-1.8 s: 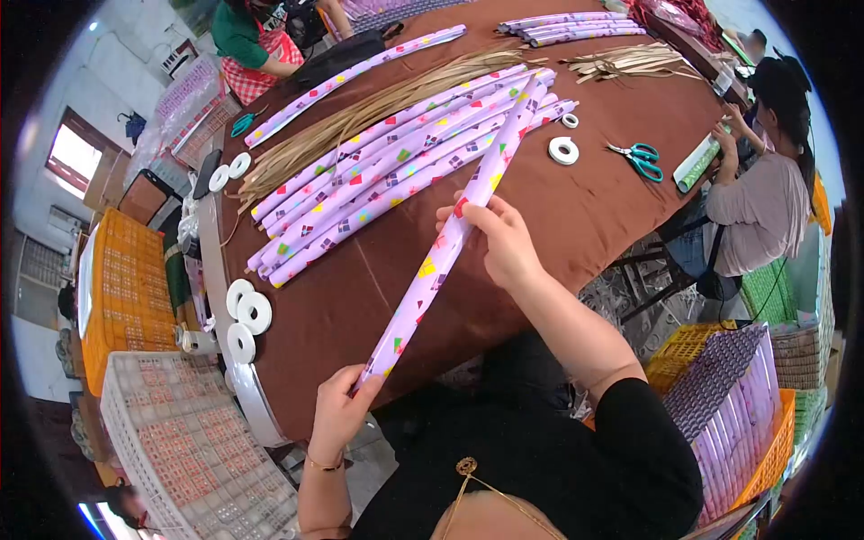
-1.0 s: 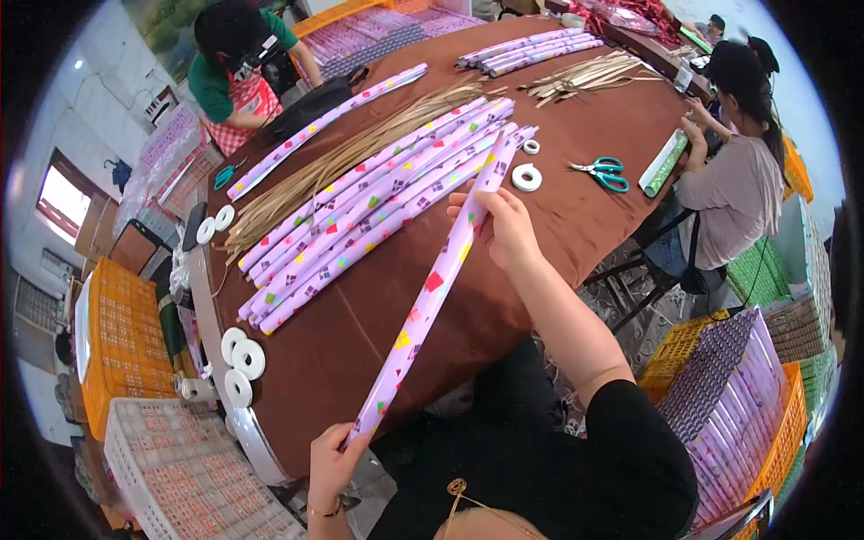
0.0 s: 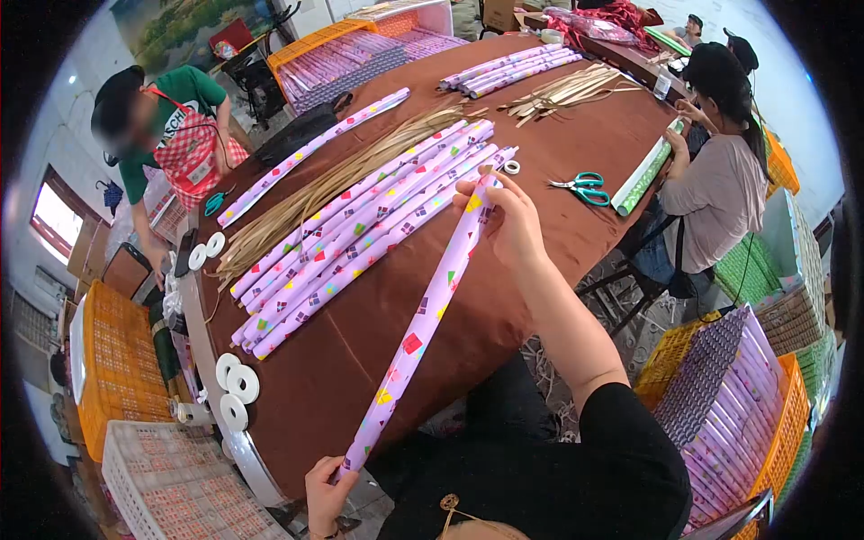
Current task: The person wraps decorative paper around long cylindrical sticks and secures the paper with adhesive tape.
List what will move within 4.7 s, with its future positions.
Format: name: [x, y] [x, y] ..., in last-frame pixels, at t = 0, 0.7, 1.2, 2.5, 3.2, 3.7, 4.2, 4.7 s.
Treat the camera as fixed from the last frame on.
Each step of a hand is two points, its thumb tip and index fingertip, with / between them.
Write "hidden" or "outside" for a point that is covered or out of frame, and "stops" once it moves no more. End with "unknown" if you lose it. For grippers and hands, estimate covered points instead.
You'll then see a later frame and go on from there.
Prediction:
purple patterned paper-wrapped stick: [424, 321] [431, 324] [432, 324] [412, 347] [425, 349] stops
left hand: [354, 474]/[348, 463] [358, 475]/[347, 461] [358, 473]/[347, 460] [383, 392]/[403, 402] [388, 445]/[404, 428] [383, 446]/[401, 430] [390, 451]/[407, 420] [392, 451]/[409, 419]
right hand: [490, 189]/[482, 168] [507, 178]/[478, 171] [516, 182]/[507, 172] [458, 184]/[438, 200] [479, 170]/[458, 185] stops

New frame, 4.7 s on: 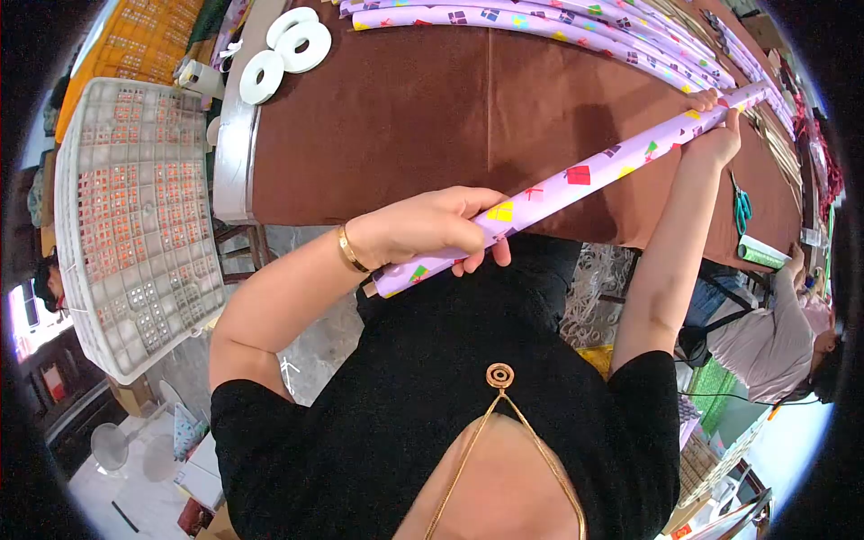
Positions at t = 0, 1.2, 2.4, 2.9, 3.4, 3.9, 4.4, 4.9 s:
purple patterned paper-wrapped stick: [591, 171] [599, 174] [608, 183] [622, 196] [586, 156] [597, 286] [616, 284] [660, 187]
left hand: [488, 250]/[523, 223] [474, 252]/[492, 240] [417, 286]/[464, 243] [416, 292]/[470, 243] [524, 274]/[546, 236] [569, 332]/[591, 304] [528, 280]/[528, 260] [360, 146]/[369, 135]
right hand: [734, 110]/[715, 95] [743, 121]/[726, 112] [745, 136]/[731, 121] [758, 149]/[741, 132] [717, 200]/[703, 183] [669, 352]/[665, 342] [690, 320]/[684, 307] [684, 157]/[711, 158]

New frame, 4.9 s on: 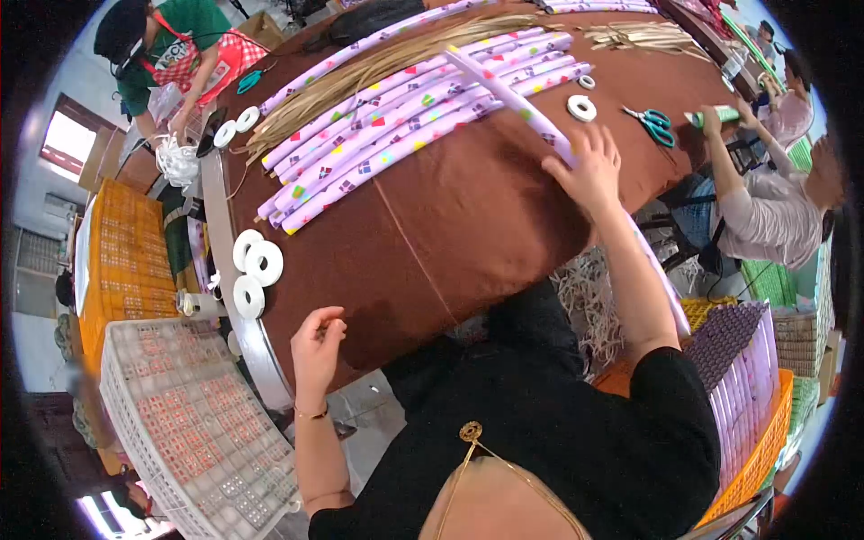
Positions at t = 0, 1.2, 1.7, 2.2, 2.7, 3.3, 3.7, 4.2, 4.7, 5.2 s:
purple patterned paper-wrapped stick: [589, 173] [397, 101] [393, 87] stops
left hand: [337, 320]/[338, 310] [319, 339]/[303, 323] outside outside outside [490, 266]/[495, 250] [518, 275]/[523, 262] [498, 287]/[502, 273] [500, 295]/[506, 279] [494, 295]/[498, 282]
right hand: [558, 155]/[579, 131] [360, 119]/[350, 97] unknown

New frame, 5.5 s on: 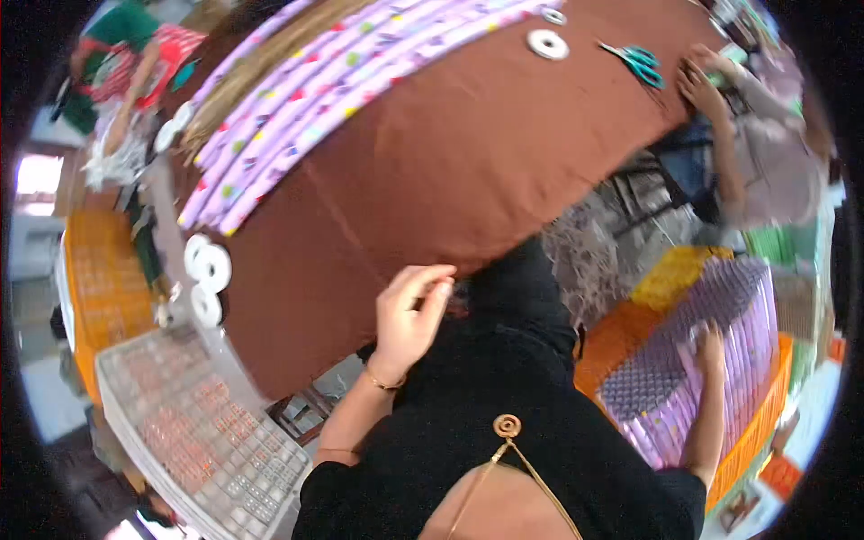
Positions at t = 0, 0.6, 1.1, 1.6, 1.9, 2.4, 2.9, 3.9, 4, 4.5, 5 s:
loose roll of purple patterned wrapping paper: hidden hidden hidden hidden hidden hidden [786, 265] [369, 248] [363, 260] [421, 236] [448, 228]
left hand: [441, 284]/[446, 270] [450, 281]/[456, 269] [463, 281]/[469, 269] [463, 283]/[468, 272] [472, 289]/[474, 277] [454, 299]/[459, 286] [399, 329]/[403, 315] [283, 354]/[252, 344] [286, 349]/[257, 339] [313, 324]/[288, 304] [420, 275]/[388, 235]
right hand: [700, 342]/[700, 331] [700, 363]/[702, 361] [684, 352]/[696, 340] [691, 366]/[698, 362] [700, 366]/[708, 358] [729, 345]/[737, 335] unknown

